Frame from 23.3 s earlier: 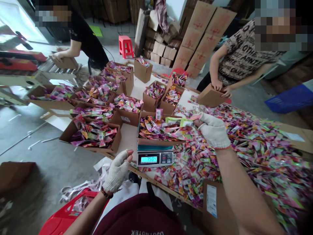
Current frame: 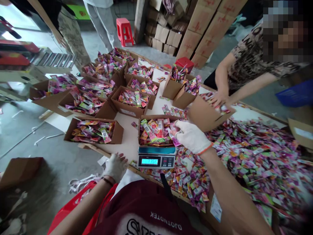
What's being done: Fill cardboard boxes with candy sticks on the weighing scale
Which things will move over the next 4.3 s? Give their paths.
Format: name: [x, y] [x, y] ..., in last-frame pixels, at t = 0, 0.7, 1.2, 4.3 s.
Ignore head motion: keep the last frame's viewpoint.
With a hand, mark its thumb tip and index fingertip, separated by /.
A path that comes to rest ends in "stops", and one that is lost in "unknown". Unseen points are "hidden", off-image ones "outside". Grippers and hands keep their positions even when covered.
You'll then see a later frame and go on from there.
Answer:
right hand: [171, 131]/[172, 128] [172, 135]/[172, 128] [186, 142]/[180, 134] unknown

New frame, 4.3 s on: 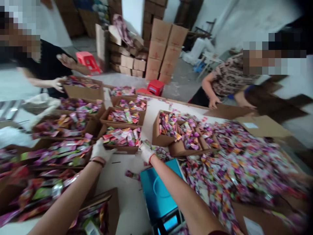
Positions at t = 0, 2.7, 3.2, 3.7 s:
handful of candy sticks: hidden [205, 207] [205, 195] [254, 193]

